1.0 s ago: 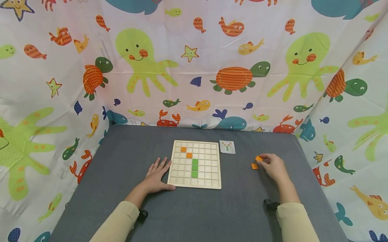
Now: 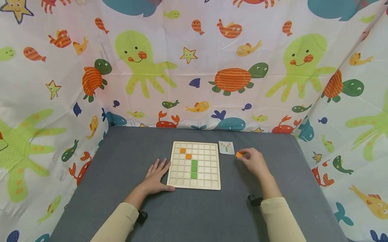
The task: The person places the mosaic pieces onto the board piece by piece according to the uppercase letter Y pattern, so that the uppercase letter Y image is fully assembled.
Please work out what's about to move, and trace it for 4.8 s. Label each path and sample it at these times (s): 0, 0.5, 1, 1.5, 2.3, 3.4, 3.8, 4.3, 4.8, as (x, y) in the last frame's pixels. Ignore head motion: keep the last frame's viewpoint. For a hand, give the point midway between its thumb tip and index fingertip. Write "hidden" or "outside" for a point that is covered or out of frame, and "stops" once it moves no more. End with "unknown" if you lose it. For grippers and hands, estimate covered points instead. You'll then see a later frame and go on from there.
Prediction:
orange square mosaic tile: (239, 155) (230, 154) (222, 154) (214, 154) (204, 153) (201, 157) stops
right hand: (240, 155) (231, 154) (222, 154) (214, 155) (205, 153) (201, 156) (201, 156) (204, 153) (212, 153)

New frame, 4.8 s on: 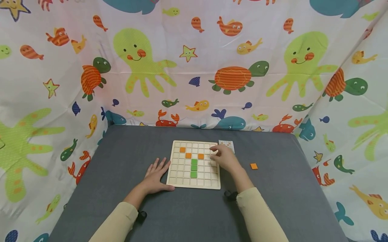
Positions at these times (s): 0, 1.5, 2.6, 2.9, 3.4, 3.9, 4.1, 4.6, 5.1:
orange square mosaic tile: (254, 166) hidden (254, 166) (254, 166) (251, 166) (244, 160) (240, 158) (230, 155) (222, 154)
right hand: (211, 152) (244, 159) (255, 165) (254, 167) (252, 166) (245, 160) (241, 158) (230, 156) (223, 155)

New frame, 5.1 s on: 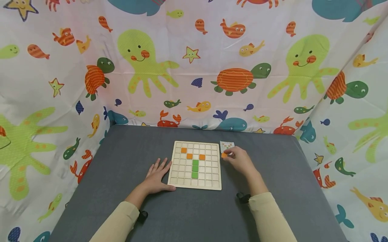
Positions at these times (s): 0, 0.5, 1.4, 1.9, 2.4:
orange square mosaic tile: (224, 155) (217, 153) (210, 152) (208, 152) hidden
right hand: (224, 155) (217, 153) (210, 150) (209, 152) unknown

